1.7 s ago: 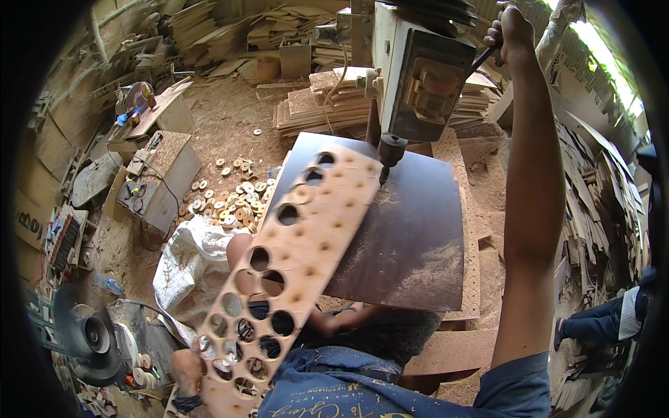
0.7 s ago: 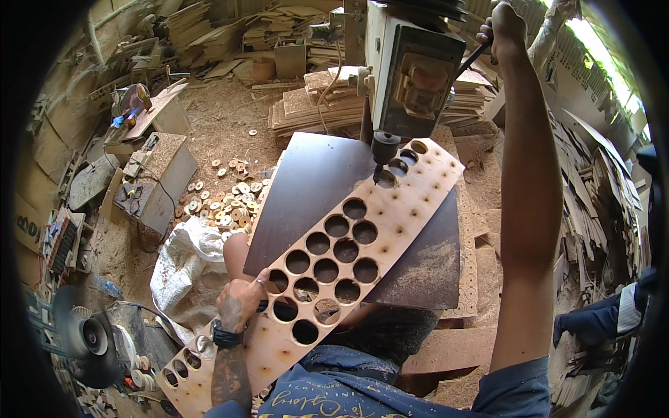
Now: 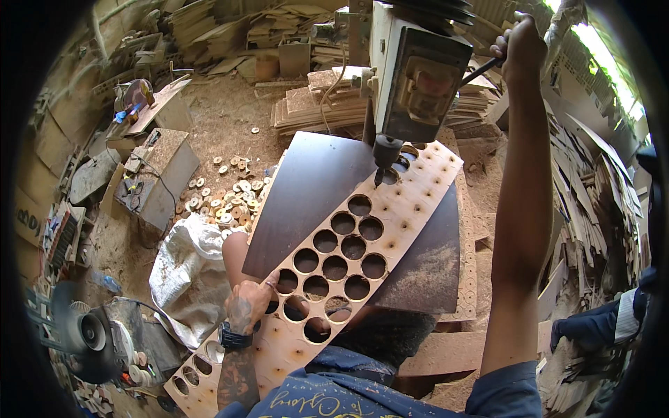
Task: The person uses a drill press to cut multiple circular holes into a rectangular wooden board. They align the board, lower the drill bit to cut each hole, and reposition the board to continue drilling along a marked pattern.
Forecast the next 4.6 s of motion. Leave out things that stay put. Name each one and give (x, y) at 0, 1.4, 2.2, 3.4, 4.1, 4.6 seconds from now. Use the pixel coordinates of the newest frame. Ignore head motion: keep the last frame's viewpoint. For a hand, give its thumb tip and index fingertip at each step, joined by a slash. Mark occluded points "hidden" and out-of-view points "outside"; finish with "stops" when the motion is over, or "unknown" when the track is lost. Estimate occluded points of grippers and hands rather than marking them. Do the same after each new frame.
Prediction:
perforated wooden board: (332, 266) (338, 270) (339, 269) (339, 273) (314, 274) (241, 294)
drill press feed lever: (481, 71) (470, 126) (464, 134) (466, 137) (483, 57) (491, 49)
left hand: (274, 271)/(256, 296) (294, 319)/(275, 273) (291, 312)/(272, 276) (294, 314)/(277, 276) (267, 320)/(250, 280) (207, 367)/(182, 340)
right hand: (518, 15)/(517, 28) (529, 168)/(507, 191) (508, 188)/(488, 207) (520, 191)/(497, 208) (500, 3)/(506, 17) (496, 2)/(498, 14)

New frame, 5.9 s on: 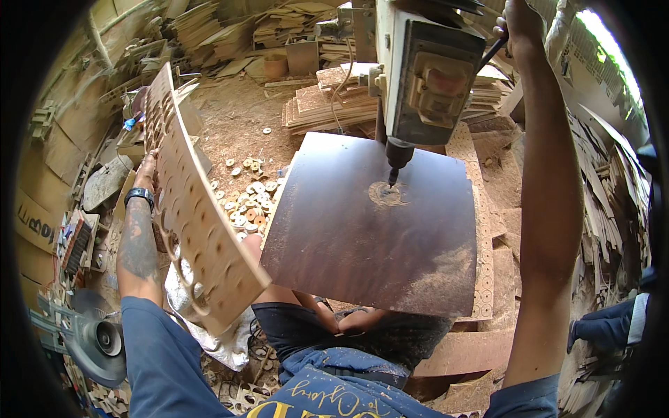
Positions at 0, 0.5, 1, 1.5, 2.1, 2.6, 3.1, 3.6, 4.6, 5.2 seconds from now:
perforated wooden board: (183, 188) (235, 201) (264, 225) (352, 245) (356, 243) (412, 250) (462, 235) (487, 235) (489, 239) (480, 235)
drill press feed lever: (492, 50) (491, 51) (485, 57) (495, 50) (502, 38) (506, 37) (512, 43) (506, 39) (509, 125) (495, 141)
left hand: (155, 148)/(162, 158) (210, 225)/(223, 228) (271, 257)/(273, 256) (380, 328)/(372, 331) (261, 257)/(245, 238) (293, 278)/(286, 265) (389, 285)/(379, 258) (430, 302)/(416, 253) (427, 285)/(423, 254) (424, 291)/(422, 254)
right hand: outside outside outside outside outside outside outside outside (554, 124)/(546, 159) (541, 174)/(525, 198)

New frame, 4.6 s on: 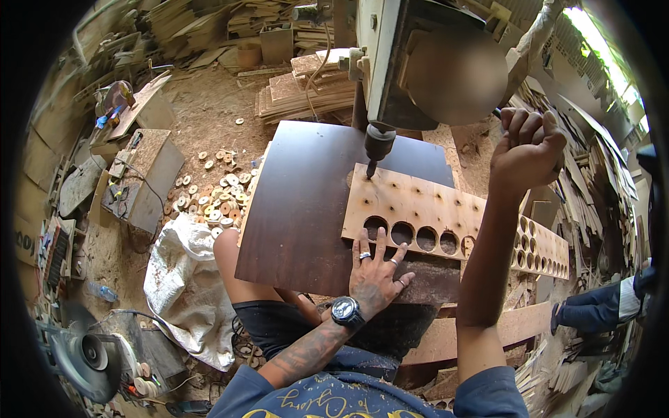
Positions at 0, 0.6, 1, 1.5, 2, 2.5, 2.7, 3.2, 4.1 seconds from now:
perforated wooden board: (473, 226) (463, 222) (452, 220) (452, 220) (467, 229) (451, 223) (445, 210) (448, 207) (442, 207)
drill press feed lever: (499, 113) (483, 128) (473, 124) (474, 124) (490, 69) (491, 25) (494, 24) (495, 61) (474, 125)
left hand: (412, 275)/(406, 243) (409, 281)/(405, 243) (407, 281)/(404, 244) (406, 280)/(403, 244) (388, 260)/(389, 241) (333, 249)/(331, 244) (330, 243)/(328, 238) stops
right hand: (546, 114)/(537, 148) (531, 163)/(513, 187) (521, 178)/(500, 197) (529, 176)/(506, 195) (548, 32)/(549, 58) outside outside (535, 15)/(545, 42) (520, 176)/(503, 198)

